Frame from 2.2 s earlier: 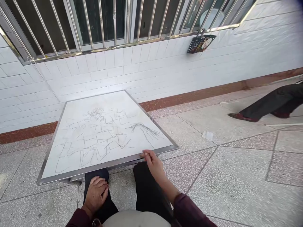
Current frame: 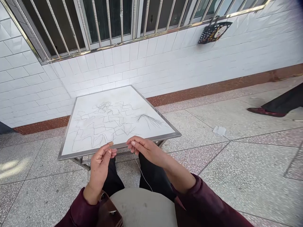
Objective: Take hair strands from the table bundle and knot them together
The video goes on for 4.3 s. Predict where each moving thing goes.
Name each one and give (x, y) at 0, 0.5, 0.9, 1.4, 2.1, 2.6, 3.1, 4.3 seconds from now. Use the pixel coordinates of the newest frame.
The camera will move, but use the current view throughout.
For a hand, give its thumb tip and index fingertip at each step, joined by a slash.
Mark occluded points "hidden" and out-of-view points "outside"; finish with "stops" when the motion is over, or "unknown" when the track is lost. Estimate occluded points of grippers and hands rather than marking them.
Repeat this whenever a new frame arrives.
thin wire strand: (138, 164) (147, 164) (144, 172) (142, 174) (123, 151) (121, 149) (120, 150) (118, 151)
left hand: (111, 149)/(112, 143) (102, 150)/(102, 143) (118, 156)/(120, 145) (119, 154)/(124, 143) (117, 150)/(121, 140) (116, 146)/(119, 138) (115, 147)/(118, 138) (113, 148)/(120, 139)
right hand: (131, 142)/(126, 145) (133, 145)/(131, 149) (127, 152)/(126, 156) (126, 154)/(123, 154) (126, 151)/(125, 156) (123, 150)/(121, 152) (122, 150)/(119, 149) (122, 153)/(120, 155)

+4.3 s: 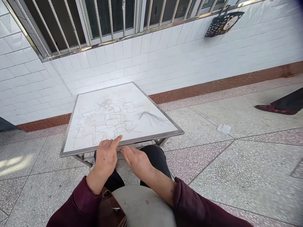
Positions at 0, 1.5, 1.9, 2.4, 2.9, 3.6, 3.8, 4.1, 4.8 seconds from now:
thin wire strand: (119, 149) (122, 147) (121, 151) (118, 161) (117, 161) (116, 161) (116, 160) (116, 161) (121, 156)
left hand: (114, 145)/(121, 136) (95, 134)/(94, 124) (120, 147)/(118, 140) (113, 144)/(114, 141) (116, 146)/(117, 144) (115, 146)/(116, 144) (115, 146)/(115, 144) (116, 147)/(116, 146) (123, 154)/(125, 150)
right hand: (123, 151)/(121, 153) (127, 150)/(123, 151) (125, 152)/(123, 152) (121, 161)/(118, 161) (121, 162)/(117, 164) (120, 161)/(117, 162) (118, 164)/(117, 162) (119, 164)/(118, 163) (124, 166)/(122, 169)

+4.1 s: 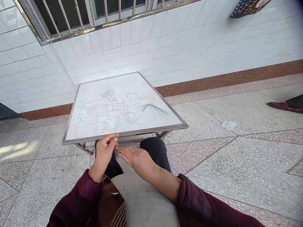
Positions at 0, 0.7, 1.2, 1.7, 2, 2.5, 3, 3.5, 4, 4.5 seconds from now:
thin wire strand: (118, 150) (123, 146) (125, 149) (129, 148) (130, 149) (130, 147) (133, 144) (129, 151) (123, 143) (125, 142)
left hand: (118, 137)/(119, 135) (125, 143)/(127, 140) (124, 143)/(124, 136) (127, 147)/(126, 136) (128, 147)/(126, 135) (128, 145)/(126, 135) (124, 144)/(120, 134) (128, 155)/(133, 147) (116, 141)/(113, 132) (118, 144)/(123, 142)
right hand: (121, 153)/(120, 152) (126, 155)/(123, 158) (128, 149)/(129, 150) (131, 146)/(132, 144) (132, 142)/(132, 144) (136, 137)/(133, 141) (147, 137)/(143, 136) (128, 141)/(126, 139) (133, 141)/(128, 141) (136, 139)/(131, 140)

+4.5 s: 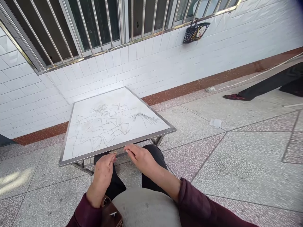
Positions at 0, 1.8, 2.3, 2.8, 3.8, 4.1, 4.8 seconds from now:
thin wire strand: (120, 154) (91, 134) (94, 130) hidden hidden hidden hidden
thin wire strand: hidden hidden hidden hidden hidden (144, 122) (142, 147)
left hand: (113, 157)/(117, 154) (91, 132)/(92, 132) (96, 127)/(95, 128) (98, 134)/(100, 132) (115, 160)/(119, 157) (114, 160)/(118, 157) (110, 148)/(111, 143)

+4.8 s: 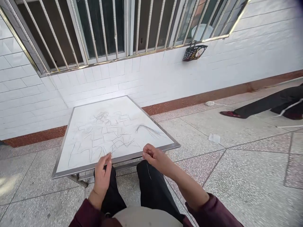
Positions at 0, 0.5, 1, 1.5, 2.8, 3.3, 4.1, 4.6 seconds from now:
thin wire strand: (147, 165) (136, 178) (152, 191) (154, 202) (128, 178) (125, 176) (123, 173) (122, 174)
left hand: (112, 163)/(113, 156) (117, 172)/(117, 161) (109, 173)/(108, 160) (123, 176)/(126, 162) (119, 175)/(125, 162) (120, 177)/(125, 161) (122, 173)/(120, 158) (120, 172)/(117, 158)
right hand: (144, 153)/(147, 155) (130, 172)/(126, 168) (135, 166)/(135, 172) (130, 172)/(131, 180) (131, 179)/(128, 180) (128, 175)/(126, 178) (127, 170)/(125, 173) (126, 174)/(124, 174)

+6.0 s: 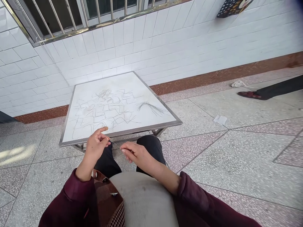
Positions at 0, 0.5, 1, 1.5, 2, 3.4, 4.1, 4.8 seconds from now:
thin wire strand: (117, 146) (129, 152) (122, 145) (119, 149) (117, 149) (123, 149) (125, 147) (125, 147)
left hand: (110, 137)/(108, 128) (108, 132)/(109, 127) (121, 138)/(121, 135) (116, 136)/(117, 136) (117, 139)/(117, 137) (122, 145)/(121, 139) (126, 146)/(123, 137) (127, 146)/(123, 136)
right hand: (123, 149)/(121, 152) (124, 145)/(125, 147) (125, 146)/(123, 146) (121, 150)/(121, 151) (122, 150)/(118, 150) (126, 150)/(125, 144) (127, 146)/(126, 140) (131, 139)/(127, 143)

